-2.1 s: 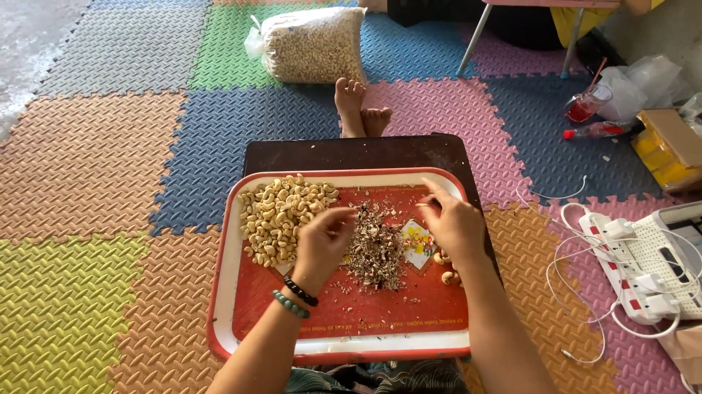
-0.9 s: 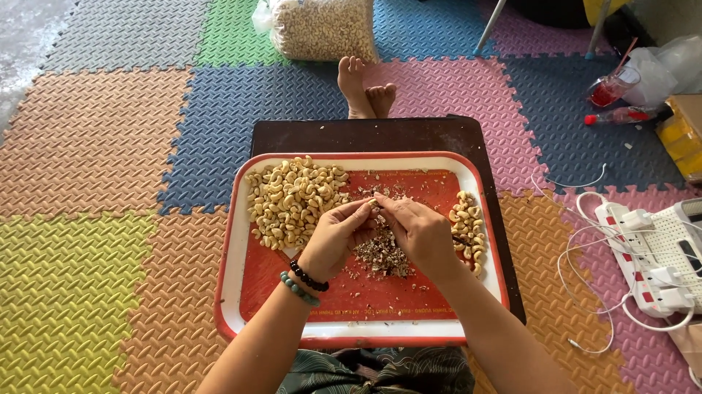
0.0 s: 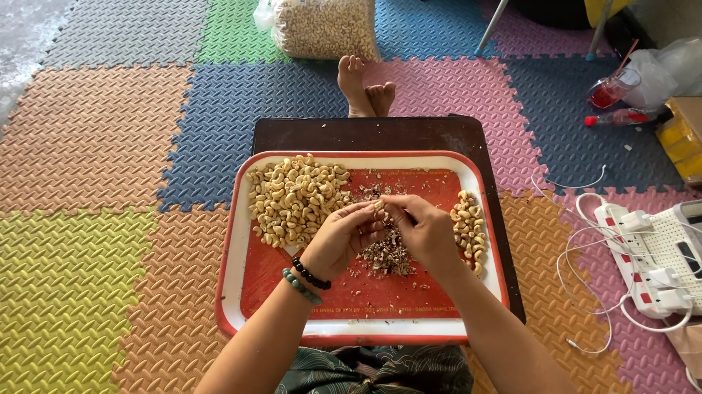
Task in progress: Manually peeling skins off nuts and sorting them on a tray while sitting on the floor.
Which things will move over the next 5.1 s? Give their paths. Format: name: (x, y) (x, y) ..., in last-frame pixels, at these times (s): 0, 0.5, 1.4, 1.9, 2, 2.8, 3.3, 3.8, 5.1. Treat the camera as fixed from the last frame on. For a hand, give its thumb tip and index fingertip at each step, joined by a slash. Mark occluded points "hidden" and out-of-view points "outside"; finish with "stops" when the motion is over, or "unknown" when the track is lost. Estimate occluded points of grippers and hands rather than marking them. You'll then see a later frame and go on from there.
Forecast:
small dark-handled peeling knife: (408, 217) (412, 219) (421, 215) (497, 225) (500, 226) (420, 215) (403, 217) (405, 225) (401, 223)
cashew nut: (378, 205) (376, 205) (379, 207) (358, 174) stops
cashew nut: hidden hidden hidden hidden (453, 212) (389, 218) (372, 202) stops
left hand: (370, 207)/(381, 200) (378, 214)/(371, 203) (382, 215)/(372, 214) (356, 203)/(351, 183) (366, 210)/(363, 193) (384, 221)/(388, 210) (372, 210)/(371, 192) (366, 209)/(371, 197) (368, 209)/(371, 199)
right hand: (386, 208)/(383, 199) (385, 211)/(381, 199) (395, 207)/(390, 198) (452, 217)/(450, 185) (452, 219)/(449, 189) (387, 222)/(389, 177) (380, 216)/(376, 195) (382, 214)/(374, 202) (380, 214)/(375, 202)

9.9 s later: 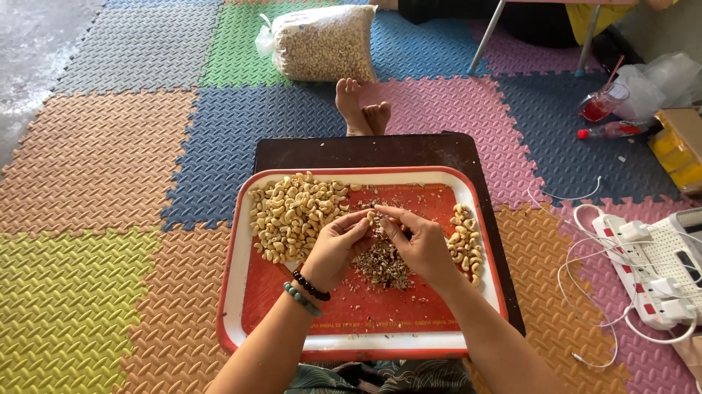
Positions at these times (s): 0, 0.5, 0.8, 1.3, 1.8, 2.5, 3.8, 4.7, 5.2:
small dark-handled peeling knife: (403, 229) (401, 232) (402, 236) (400, 233) (403, 232) (399, 236) (494, 242) (408, 219) (395, 229)
cashew nut: hidden hidden hidden hidden hidden hidden hidden (385, 206) (361, 210)
left hand: (365, 220)/(371, 211) (366, 223)/(370, 210) (368, 223)/(373, 214) (368, 221)/(373, 212) (368, 223)/(371, 210) (359, 216)/(367, 214) (340, 211)/(339, 194) (352, 210)/(358, 202) (354, 214)/(359, 203)
right hand: (381, 221)/(377, 209) (379, 228)/(373, 213) (377, 224)/(373, 214) (379, 228)/(374, 212) (380, 221)/(373, 210) (376, 229)/(370, 218) (446, 232)/(443, 205) (387, 209)/(383, 190) (375, 224)/(365, 207)

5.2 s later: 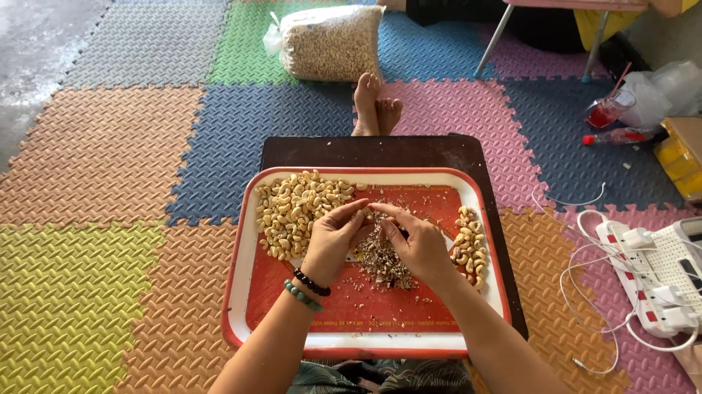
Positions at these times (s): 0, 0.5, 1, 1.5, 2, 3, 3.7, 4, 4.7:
left hand: (360, 213)/(364, 202) (373, 224)/(369, 202) (376, 224)/(372, 205) (375, 225)/(372, 207) (372, 220)/(370, 206) stops

